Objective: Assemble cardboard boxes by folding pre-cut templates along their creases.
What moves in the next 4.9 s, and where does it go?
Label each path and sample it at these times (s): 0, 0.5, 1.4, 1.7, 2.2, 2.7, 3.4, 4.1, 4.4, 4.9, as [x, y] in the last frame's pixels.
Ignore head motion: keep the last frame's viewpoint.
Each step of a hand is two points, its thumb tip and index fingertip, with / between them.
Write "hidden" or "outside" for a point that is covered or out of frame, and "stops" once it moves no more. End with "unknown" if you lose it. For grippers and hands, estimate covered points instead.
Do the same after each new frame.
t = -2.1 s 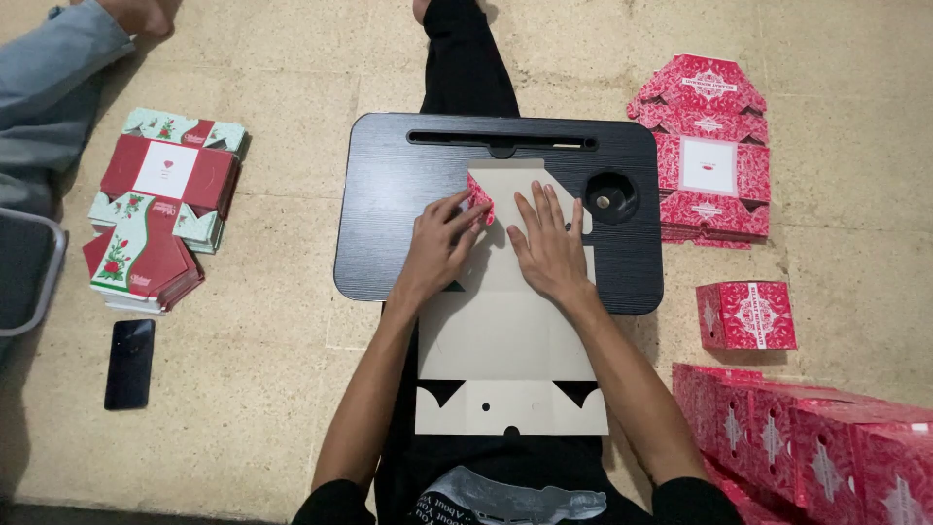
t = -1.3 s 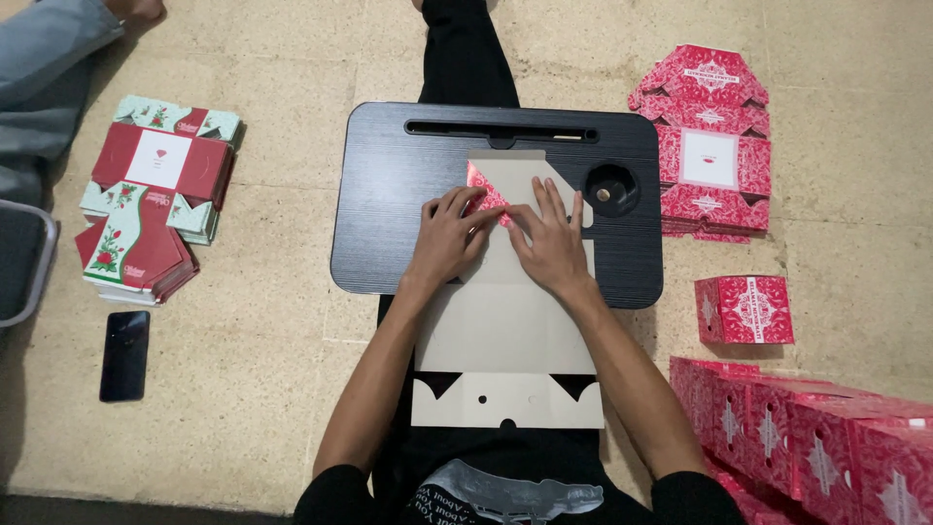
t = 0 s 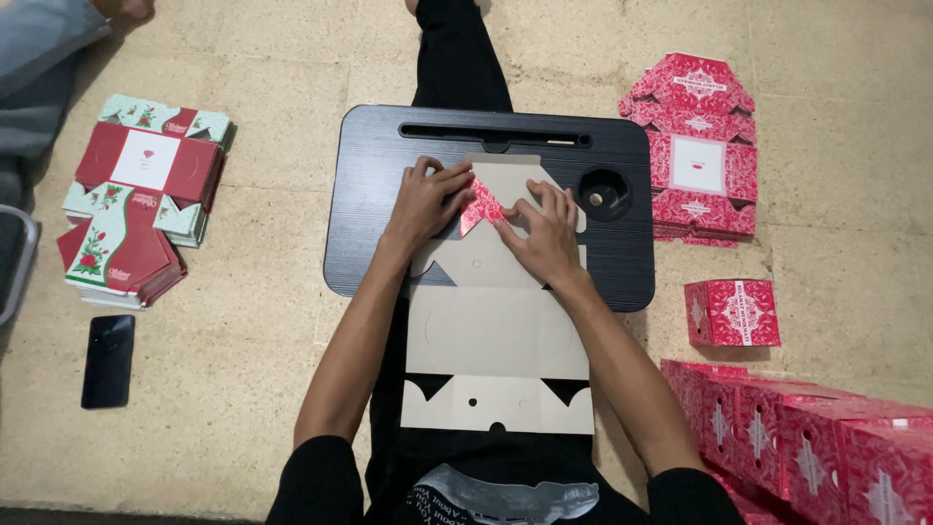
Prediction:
left hand: [471, 191]/[476, 174] [475, 190]/[477, 164] [474, 197]/[467, 145] [481, 220]/[467, 148] [479, 245]/[472, 156] [472, 197]/[472, 159] [481, 245]/[481, 167] [481, 212]/[479, 168] [484, 228]/[481, 166] [487, 247]/[482, 157]

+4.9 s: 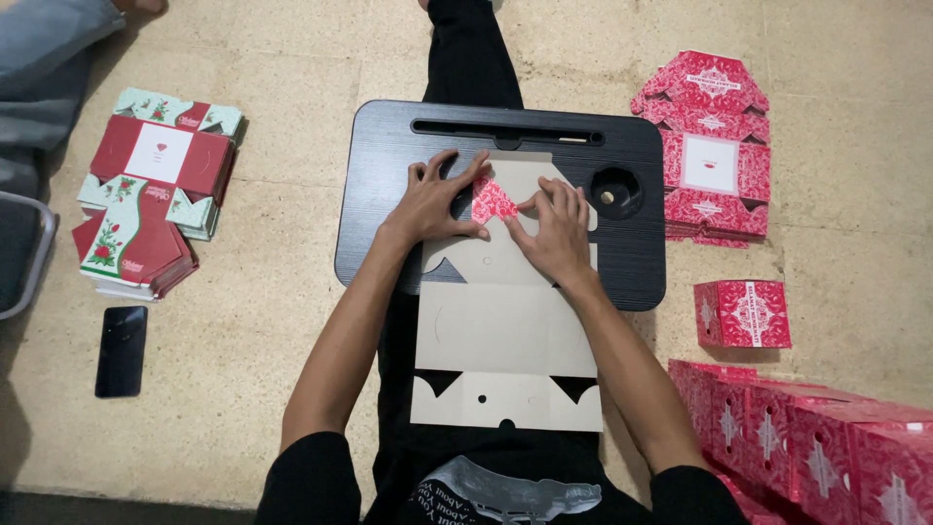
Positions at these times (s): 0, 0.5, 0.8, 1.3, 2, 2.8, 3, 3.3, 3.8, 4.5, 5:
left hand: [495, 244]/[491, 154] [496, 251]/[490, 154] [495, 212]/[486, 158] [495, 240]/[493, 159] [494, 211]/[491, 161] [492, 240]/[490, 160] [490, 197]/[487, 159] [495, 209]/[489, 163] [491, 239]/[493, 162] [492, 251]/[487, 157] [460, 214]/[436, 138]
right hand: [505, 218]/[522, 215] [505, 216]/[524, 212] [505, 215]/[525, 211] [505, 216]/[525, 210] [506, 217]/[524, 210] [507, 215]/[524, 210] [505, 215]/[524, 209] [506, 216]/[523, 210] [508, 216]/[524, 210] [521, 208]/[527, 209] [539, 210]/[555, 165]

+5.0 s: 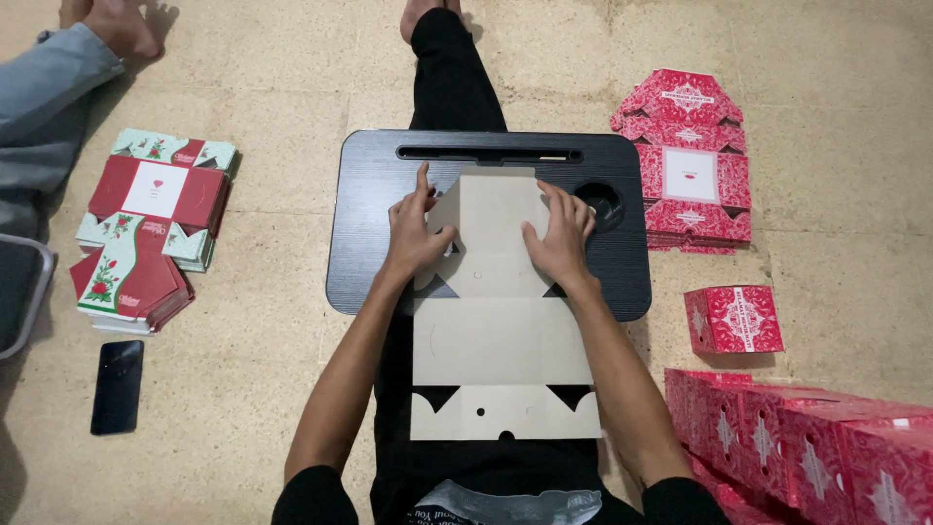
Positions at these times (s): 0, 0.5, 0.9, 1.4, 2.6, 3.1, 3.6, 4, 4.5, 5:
red patterned cardboard box template with plain grey inside: [501, 302] [498, 288] [489, 284] [498, 290] stops
left hand: [448, 235]/[422, 164] [444, 217]/[454, 179] [446, 243]/[465, 250] [518, 284]/[524, 251] [531, 287]/[534, 253] [532, 283]/[530, 259] [527, 282]/[525, 257] [526, 278]/[534, 244] [526, 281]/[536, 246] [524, 279]/[534, 252]
right hand: [526, 228]/[538, 184] [556, 208]/[558, 173] [553, 243]/[542, 250] [561, 251]/[540, 265] [548, 245]/[536, 242] [454, 203]/[475, 153] [452, 213]/[470, 152] [469, 210]/[491, 153] [507, 215]/[527, 157] [522, 212]/[534, 158]

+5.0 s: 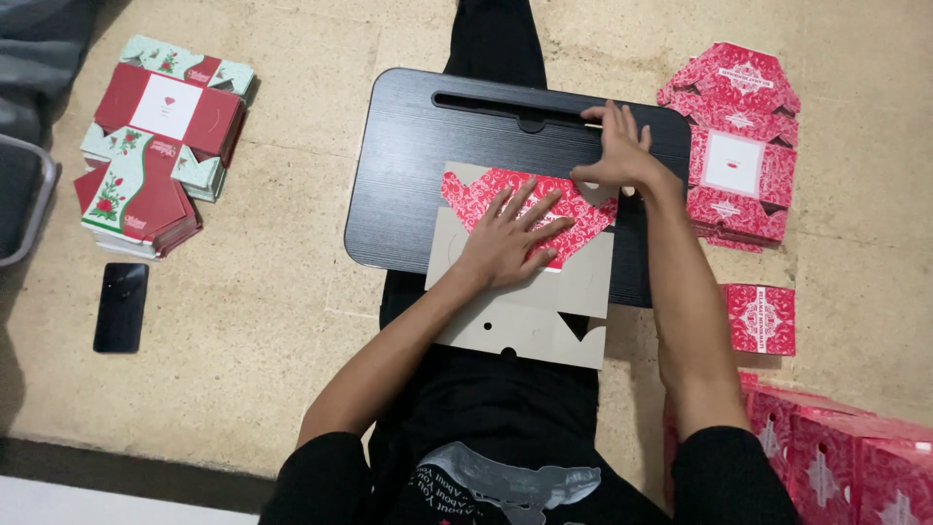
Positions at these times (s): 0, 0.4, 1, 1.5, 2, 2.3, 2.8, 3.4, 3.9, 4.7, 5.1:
left hand: [559, 249]/[571, 222] [560, 251]/[562, 227] [560, 245]/[571, 220] [561, 251]/[545, 185] [563, 253]/[556, 198] [558, 251]/[546, 206] [558, 247]/[547, 192] [559, 246]/[548, 196] [557, 248]/[548, 197] [558, 269]/[550, 199] [559, 223]/[565, 177]
right hand: [562, 177]/[582, 119] [487, 168]/[518, 101] [540, 178]/[561, 118] [558, 184]/[565, 125] [542, 151]/[566, 105] [483, 163]/[517, 102] [512, 170]/[537, 95] [558, 180]/[591, 122] [583, 190]/[603, 158] [615, 182]/[603, 173] [618, 191]/[606, 184]

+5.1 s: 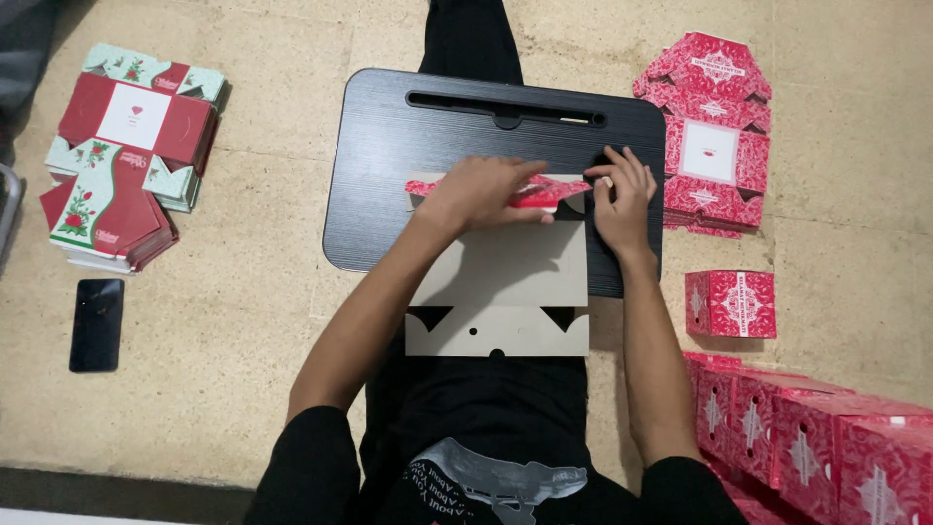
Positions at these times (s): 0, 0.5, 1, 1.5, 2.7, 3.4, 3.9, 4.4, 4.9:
red patterned cardboard box template with plain grey inside: [499, 260] [496, 225] stops
left hand: [543, 217]/[546, 170] [544, 134]/[542, 111] [543, 241]/[546, 197] [549, 246]/[546, 201] [516, 207]/[530, 177] [526, 203]/[531, 178] stops
right hand: [600, 183]/[588, 177] [561, 194]/[575, 173] [594, 173]/[588, 181] [601, 185]/[591, 174] [558, 191]/[585, 144] [538, 182]/[600, 133] [536, 202]/[594, 139] [533, 226]/[590, 139] [531, 177]/[580, 111]

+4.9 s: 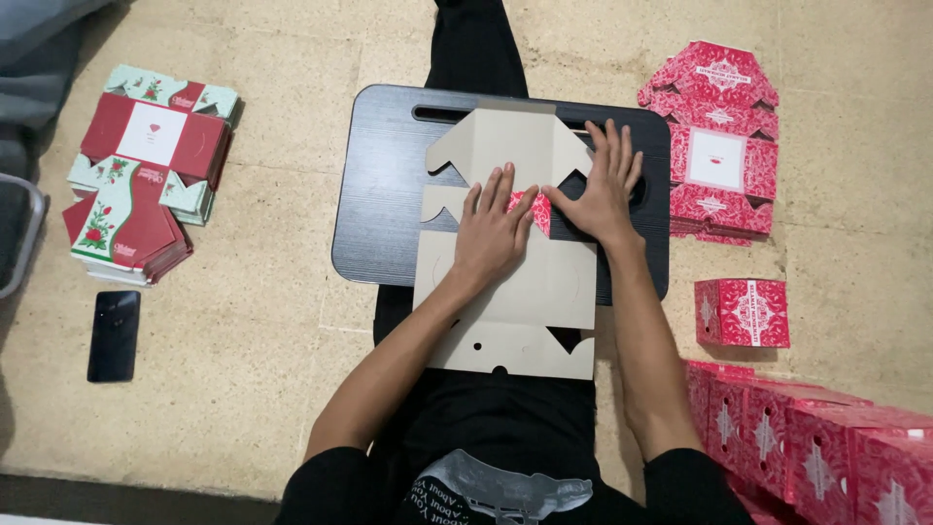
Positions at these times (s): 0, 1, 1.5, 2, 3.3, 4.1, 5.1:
left hand: [533, 213]/[538, 188] [533, 210]/[536, 188] [533, 210]/[538, 188] [523, 187]/[493, 147] [433, 219]/[428, 198] [498, 221]/[502, 192] [476, 208]/[476, 189]
right hand: [539, 189]/[587, 124] [535, 200]/[578, 138] [540, 232]/[584, 158] [515, 258]/[511, 252] [501, 248]/[506, 212] [499, 249]/[524, 195] [500, 249]/[511, 208]

